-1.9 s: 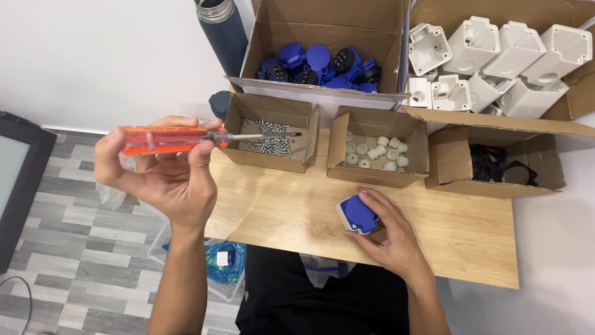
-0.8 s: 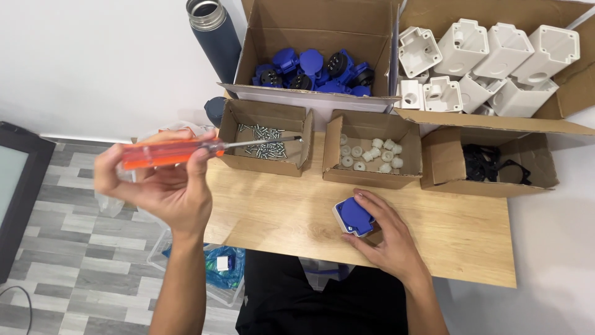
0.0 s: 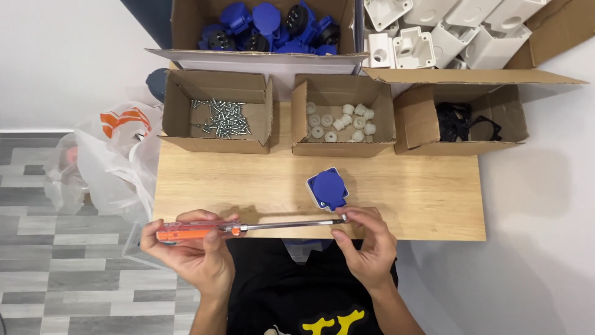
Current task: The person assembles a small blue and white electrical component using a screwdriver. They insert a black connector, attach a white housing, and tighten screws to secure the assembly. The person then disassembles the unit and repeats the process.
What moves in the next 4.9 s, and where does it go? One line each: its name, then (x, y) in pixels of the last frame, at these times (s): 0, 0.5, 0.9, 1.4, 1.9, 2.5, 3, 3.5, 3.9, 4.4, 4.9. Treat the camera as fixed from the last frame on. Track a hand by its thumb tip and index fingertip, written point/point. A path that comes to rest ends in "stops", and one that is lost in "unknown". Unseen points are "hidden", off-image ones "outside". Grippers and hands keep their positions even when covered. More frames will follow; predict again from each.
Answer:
orange-handled screwdriver: (237, 228) (238, 233) (237, 233) (240, 233) (243, 235) (244, 239) (252, 271) (382, 270) (462, 204) (415, 186) (397, 180)
small silver screw: (344, 219) (344, 227) (351, 229) (346, 233) (346, 238) (347, 246) (307, 307) (336, 238) (354, 197) (340, 196) (341, 197)
left hand: (210, 228)/(164, 224) (214, 230)/(169, 227) (212, 231)/(169, 229) (216, 230)/(174, 226) (219, 229)/(177, 225) (221, 236)/(179, 229) (255, 292)/(194, 244) (377, 300)/(370, 260) (345, 215)/(332, 167) (349, 214)/(335, 164) (348, 213)/(337, 164)
right hand: (334, 230)/(348, 214) (341, 227)/(345, 224) (347, 231)/(353, 224) (345, 235)/(347, 232) (348, 241)/(347, 237) (345, 247)/(346, 245) (361, 291)/(357, 243) (412, 289)/(418, 245) (574, 240)/(531, 184) (459, 202)/(510, 150) (429, 185)/(455, 134)

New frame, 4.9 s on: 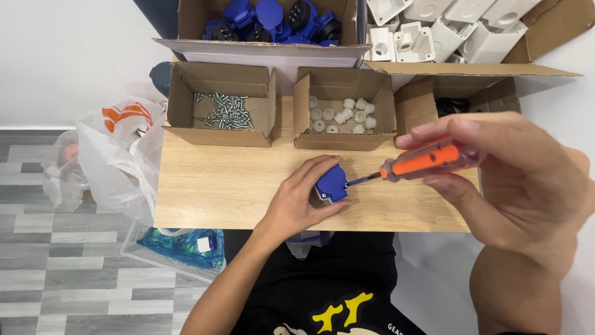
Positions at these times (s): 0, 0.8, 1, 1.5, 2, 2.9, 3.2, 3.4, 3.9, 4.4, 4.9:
orange-handled screwdriver: (400, 167) (400, 170) (399, 173) (400, 170) (399, 175) (394, 170) (391, 169) (390, 176) (388, 168) (397, 166) (391, 169)
right hand: (430, 172)/(456, 121) (417, 167)/(459, 124) (400, 183)/(450, 148) (425, 176)/(457, 130) (394, 188)/(445, 138) (420, 177)/(448, 121) (391, 172)/(440, 142) (369, 190)/(434, 143) (390, 179)/(441, 121) (390, 179)/(444, 123) (392, 176)/(445, 141)

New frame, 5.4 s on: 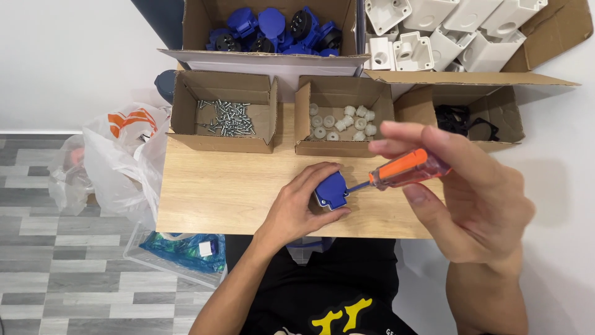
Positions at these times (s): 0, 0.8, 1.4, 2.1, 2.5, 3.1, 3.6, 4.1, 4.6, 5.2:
orange-handled screwdriver: (385, 175) (387, 176) (385, 185) (386, 183) (384, 181) (385, 184) (382, 182) (382, 186) (393, 185) (387, 180)
left hand: (349, 213)/(339, 167) (349, 215)/(340, 166) (349, 214)/(340, 166) (349, 214)/(339, 167) (349, 213)/(339, 166) (348, 214)/(339, 167) (349, 215)/(340, 166) (349, 216)/(338, 167) (354, 213)/(339, 169) (351, 207)/(331, 176)
right hand: (411, 188)/(431, 132) (398, 179)/(429, 132) (373, 193)/(418, 158) (382, 192)/(430, 156) (411, 190)/(421, 142) (376, 203)/(419, 157) (391, 190)/(417, 148) (368, 196)/(411, 152) (392, 200)/(427, 160) (394, 195)/(433, 139)

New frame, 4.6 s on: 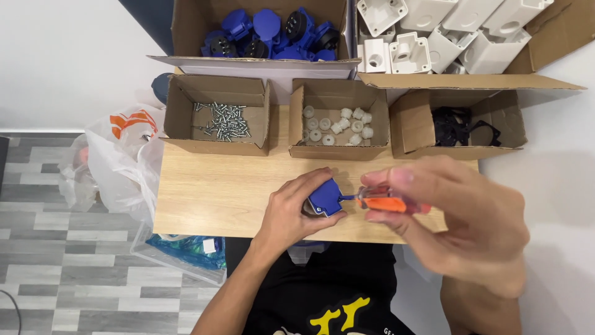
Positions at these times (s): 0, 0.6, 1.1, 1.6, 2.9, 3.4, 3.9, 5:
orange-handled screwdriver: (374, 197) (370, 191) (359, 150) (353, 126) (291, 103) (360, 200) (364, 277) (383, 302)
blue-capped socket with white housing: (324, 197) (326, 205) (293, 201) (287, 203) (281, 200) stops
small silver screw: (340, 198) (331, 198) (307, 199) (302, 200) (296, 198) stops
small silver screw: hidden hidden hidden hidden hidden (235, 170) (260, 267) (259, 295)
left hand: (347, 219)/(332, 174) (344, 213)/(323, 181) (304, 205)/(284, 173) (294, 199)/(275, 171) (294, 212)/(271, 168) (224, 227)/(215, 193) (260, 278)/(267, 257) (266, 296)/(261, 287)
right hand: (375, 211)/(404, 175) (379, 205)/(413, 152) unknown

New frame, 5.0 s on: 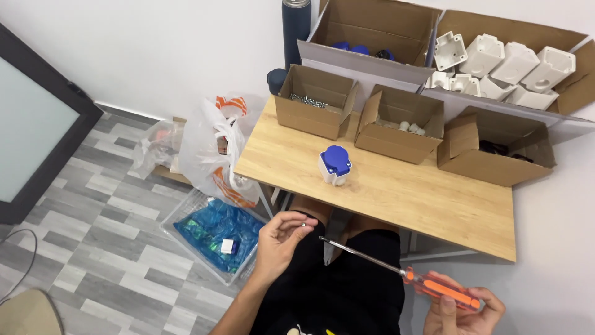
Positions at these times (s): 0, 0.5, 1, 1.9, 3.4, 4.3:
orange-handled screwdriver: (405, 274) (406, 277) (401, 263) (418, 276) (428, 133) (409, 123)
blue-capped socket with white housing: (335, 164) (335, 164) (335, 164) (335, 164) (356, 175) (356, 174)
small silver screw: (304, 225) (317, 236) (316, 220) (337, 240) (377, 151) (374, 157)
left hand: (309, 227)/(307, 220) (317, 238)/(315, 231) (319, 221)/(315, 219) (340, 235)/(339, 234) (356, 190)/(377, 165) (356, 190)/(376, 165)
right hand: (449, 294)/(473, 292) (449, 301)/(478, 299) (440, 280)/(469, 280) (493, 280)/(441, 276) (455, 130)/(484, 91) (406, 114)/(437, 70)

